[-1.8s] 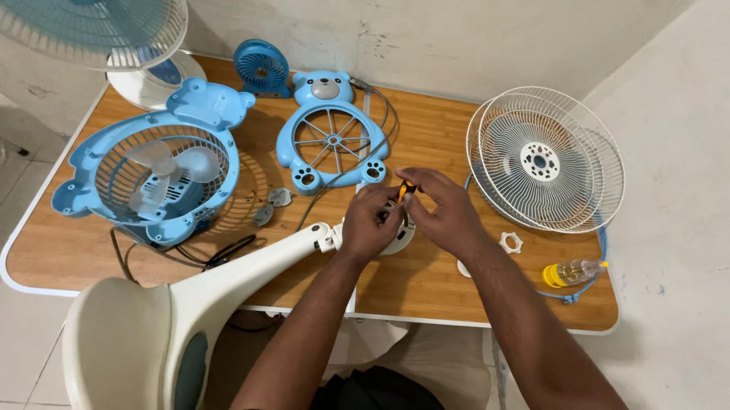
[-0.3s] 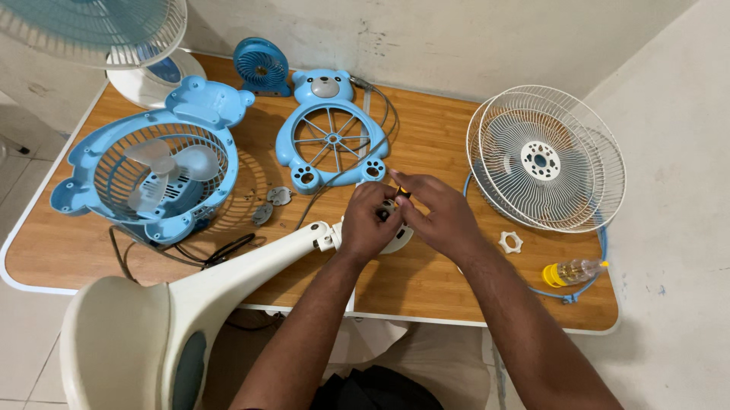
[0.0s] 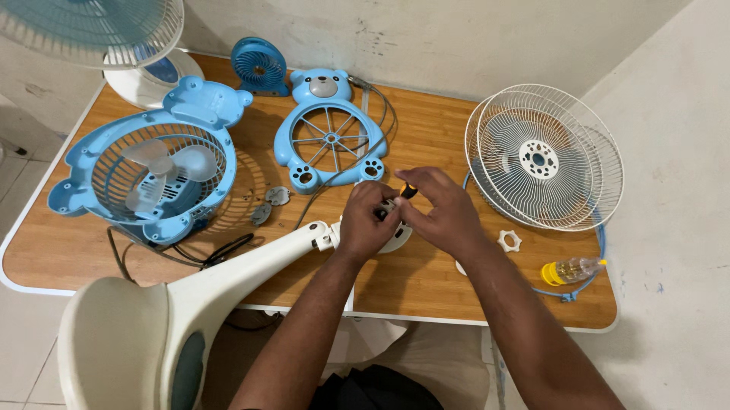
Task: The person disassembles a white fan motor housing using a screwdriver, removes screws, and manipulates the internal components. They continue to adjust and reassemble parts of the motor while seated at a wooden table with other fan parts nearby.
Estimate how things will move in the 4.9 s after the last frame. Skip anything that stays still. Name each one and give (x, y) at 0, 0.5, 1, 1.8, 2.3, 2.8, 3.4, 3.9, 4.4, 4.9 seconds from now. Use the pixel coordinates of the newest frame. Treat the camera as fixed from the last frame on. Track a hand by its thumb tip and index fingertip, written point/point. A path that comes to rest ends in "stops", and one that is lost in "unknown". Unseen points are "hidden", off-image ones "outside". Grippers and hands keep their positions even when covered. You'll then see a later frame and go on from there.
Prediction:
orange and black screwdriver: (405, 194) (414, 204) (408, 210) (398, 220) (394, 226) (404, 215) (403, 209) (404, 220) (409, 221) (442, 227)
left hand: (401, 204)/(395, 197) (375, 200)/(385, 173) (377, 204)/(391, 191) (374, 201)/(391, 195) (371, 198)/(388, 190) (373, 198)/(391, 191) (374, 207)/(355, 172) (374, 259)/(347, 200) (374, 254)/(348, 200) (364, 266)/(345, 196)
right hand: (397, 202)/(398, 172) (414, 208)/(416, 173) (403, 218)/(401, 185) (388, 221)/(395, 205) (388, 222)/(383, 196) (398, 214)/(399, 195) (392, 214)/(411, 201) (400, 220)/(405, 201) (401, 230)/(408, 208) (438, 233)/(448, 233)

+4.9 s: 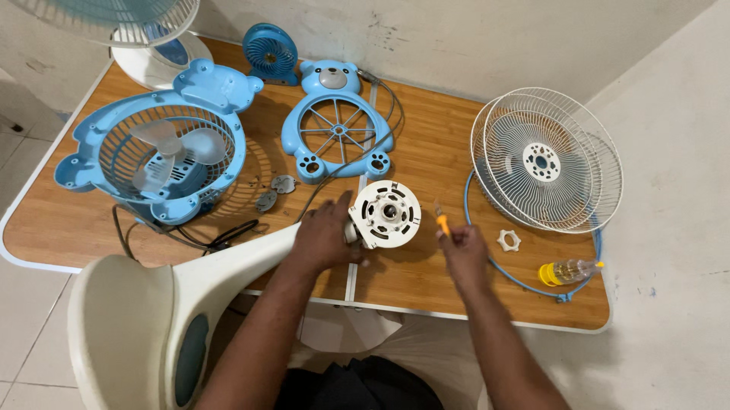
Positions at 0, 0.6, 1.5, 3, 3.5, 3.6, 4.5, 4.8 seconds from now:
white fan motor housing with stand: (386, 214) (396, 222) (410, 235) (392, 229) (389, 230) (391, 229) stops
left hand: (366, 261)/(349, 190) (327, 240)/(323, 223) (348, 280)/(343, 264) stops
right hand: (439, 231)/(449, 231) (428, 236)/(428, 222) (421, 249)/(428, 204) (430, 207)/(431, 204) (412, 248)/(412, 238) stops

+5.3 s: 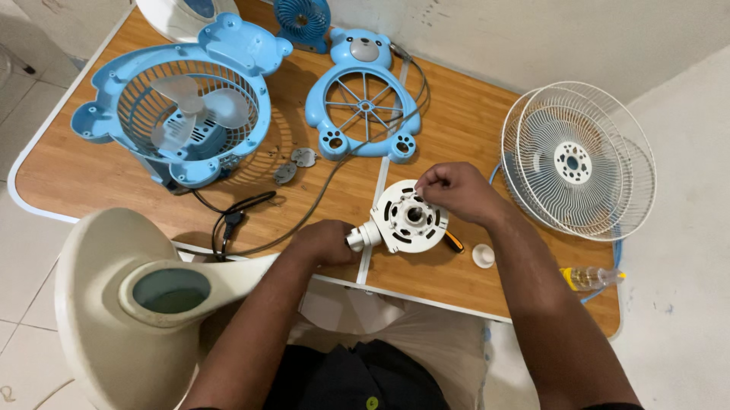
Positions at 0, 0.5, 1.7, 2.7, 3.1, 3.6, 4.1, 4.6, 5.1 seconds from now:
white fan motor housing with stand: (411, 216) (423, 221) (416, 230) (415, 225) (415, 225) (412, 228) (412, 254) (407, 238) (406, 241)
small metal screw: (420, 192) hidden hidden (436, 182) stops
left hand: (361, 263)/(352, 244) (353, 253)/(359, 226) (356, 253)/(362, 232) (388, 234)/(384, 198) (391, 230)/(383, 202) (392, 225)/(381, 202) (397, 237)/(386, 217) (393, 226)/(383, 217) (362, 268)/(361, 242)
right hand: (423, 193)/(420, 191) (457, 186)/(453, 181) (445, 199)/(444, 193) (440, 194)/(440, 190) (443, 199)/(442, 194) (465, 199)/(464, 198) (470, 240)/(449, 235) (433, 240)/(416, 236) (432, 245)/(417, 237)

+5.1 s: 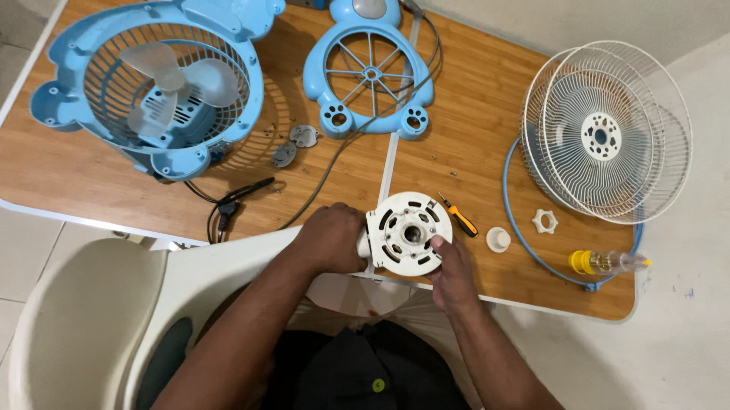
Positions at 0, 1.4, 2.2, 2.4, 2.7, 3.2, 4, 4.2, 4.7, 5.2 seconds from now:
white fan motor housing with stand: (409, 233) (408, 249) (406, 244) stops
left hand: (360, 265)/(359, 235) (360, 286)/(356, 261) (358, 286)/(362, 200) (357, 289)/(359, 201) (359, 287)/(370, 210) (360, 285)/(373, 206) (356, 284)/(373, 199) (357, 283)/(370, 196) (357, 282)/(372, 200) (355, 283)/(372, 203)
right hand: (437, 239)/(422, 227) (404, 301)/(429, 202) (408, 299)/(426, 198) (409, 303)/(425, 198) (410, 302)/(425, 198) (406, 299)/(428, 196) (433, 250)/(435, 232) (429, 246)/(431, 232) stops

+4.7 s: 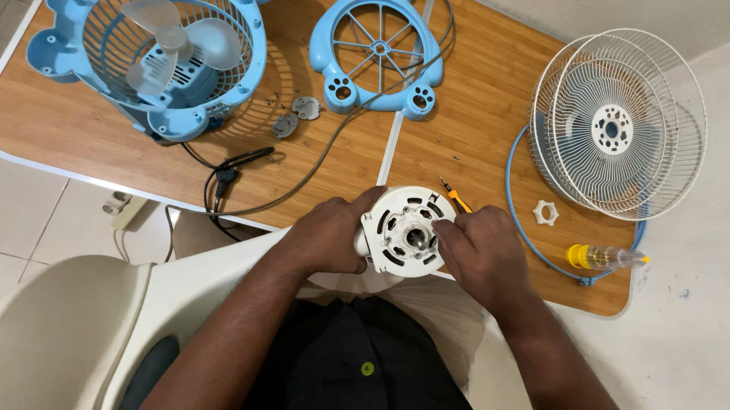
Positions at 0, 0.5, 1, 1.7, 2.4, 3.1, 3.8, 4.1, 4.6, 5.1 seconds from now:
white fan motor housing with stand: (409, 232) (410, 234) (409, 235) (409, 234) (406, 234) (405, 229) (409, 231) (408, 231) (393, 218) (390, 219)
small metal screw: hidden hidden hidden hidden hidden hidden (436, 228) (438, 223) (466, 168) (453, 169)
left hand: (360, 269)/(381, 186) (358, 271)/(381, 188) (359, 267)/(382, 191) (361, 263)/(382, 187) (359, 266)/(378, 188) (355, 269)/(377, 185) (357, 271)/(358, 171) (355, 271)/(357, 175) (352, 263)/(344, 175) (348, 266)/(341, 176)
right hand: (442, 238)/(438, 226) (440, 236)/(440, 224) (444, 245)/(438, 221) (471, 210)/(476, 206) (446, 243)/(438, 228) (437, 236)/(432, 222) (436, 229)/(439, 224) (437, 230)/(450, 220) (476, 179)/(469, 170) (454, 168)/(459, 165)

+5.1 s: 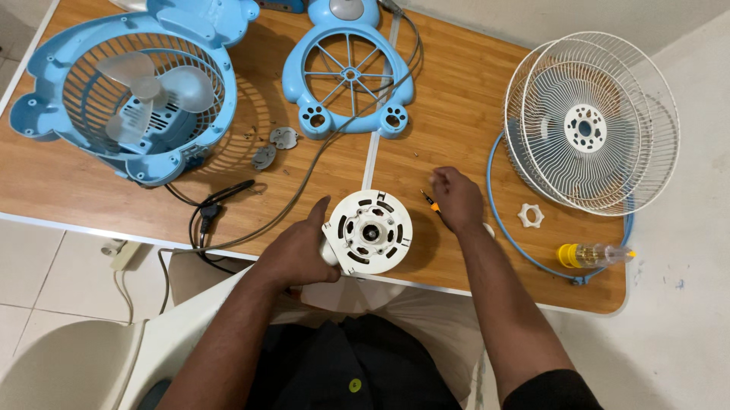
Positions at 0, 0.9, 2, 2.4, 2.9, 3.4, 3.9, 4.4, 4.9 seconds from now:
orange and black screwdriver: (436, 207) (444, 222) (423, 226) (422, 227) (415, 225) (407, 222) (417, 219) (410, 224) (418, 219)
small metal screw: (432, 179) (416, 181) stops
left hand: (332, 281)/(321, 196) (333, 278)/(323, 193) (331, 277)/(329, 194) (332, 279)/(333, 195) stops
right hand: (433, 178)/(438, 174) (446, 235)/(447, 219) (432, 244)/(424, 227) (433, 245)/(418, 229) (421, 243)/(436, 231) (412, 243)/(444, 230) (412, 232)/(435, 194) (403, 241)/(432, 224) (411, 239)/(442, 215)

